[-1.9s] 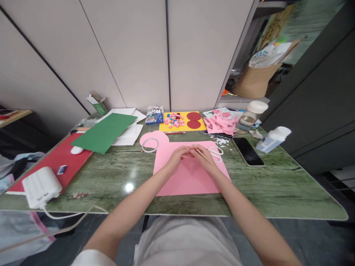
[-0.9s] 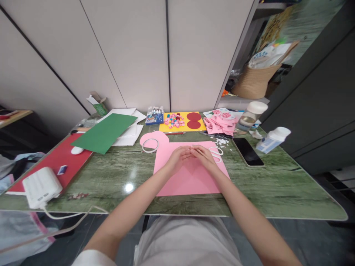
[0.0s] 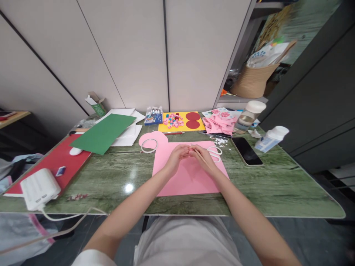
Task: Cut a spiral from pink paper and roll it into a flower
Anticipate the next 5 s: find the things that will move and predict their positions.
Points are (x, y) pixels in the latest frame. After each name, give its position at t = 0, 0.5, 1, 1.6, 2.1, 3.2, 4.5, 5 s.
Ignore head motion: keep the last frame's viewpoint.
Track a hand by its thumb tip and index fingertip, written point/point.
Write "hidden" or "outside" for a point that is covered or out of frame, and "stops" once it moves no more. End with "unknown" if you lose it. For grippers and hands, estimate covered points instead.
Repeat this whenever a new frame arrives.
white-handled scissors: (214, 153) (214, 153) (214, 153) (214, 153) (214, 153) (214, 153) (205, 151) (205, 151)
thin white tape roll: (149, 146) (149, 146) (149, 146) (149, 146) (149, 146) (149, 146) (138, 151) (136, 147)
thin wooden stick: (198, 157) (198, 157) (199, 157) hidden hidden (211, 146) (185, 153) (185, 153)
left hand: (187, 149)/(189, 147) (189, 151)/(190, 147) (189, 152)/(189, 147) (188, 150)/(188, 148) (184, 147)/(182, 143) (181, 114)/(179, 113) (146, 146)/(143, 144) (150, 140)/(150, 137)
right hand: (191, 152)/(188, 150) (191, 152)/(188, 151) (191, 152)/(188, 152) (190, 151)/(188, 149) (195, 146)/(192, 147) (203, 141)/(199, 141) (210, 153)/(211, 150) (210, 153)/(213, 153)

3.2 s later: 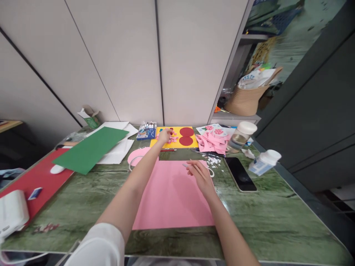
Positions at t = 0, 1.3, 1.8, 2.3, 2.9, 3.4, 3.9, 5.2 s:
white-handled scissors: (205, 170) (197, 172) (197, 171) (199, 167) (201, 168) (186, 179) (184, 180) (183, 180)
pink paper circle: (139, 155) (139, 155) (144, 159) (162, 179) (174, 180) (159, 158) stops
thin white tape roll: (135, 164) (120, 176) (115, 176) stops
thin wooden stick: (200, 171) (173, 177) stops
left hand: (173, 131)/(172, 130) (134, 165)/(132, 162) (139, 158)/(140, 155) (159, 165)/(161, 162) (169, 183)/(170, 165) (159, 165)/(154, 156) stops
right hand: (191, 166)/(188, 164) (201, 176)/(202, 173) (201, 176)/(204, 175) (189, 170)/(188, 169) (186, 172)/(189, 176) (178, 177)/(177, 187) (175, 179)/(175, 191) (175, 181)/(175, 193)

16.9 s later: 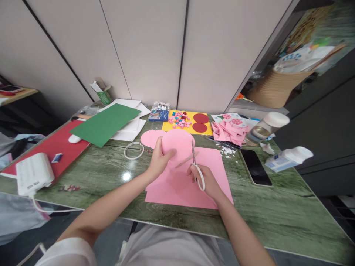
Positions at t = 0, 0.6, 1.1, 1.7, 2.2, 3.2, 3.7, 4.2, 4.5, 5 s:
left hand: (175, 149)/(170, 140) (172, 146)/(167, 137) (172, 147)/(169, 142) (170, 145)/(166, 138) stops

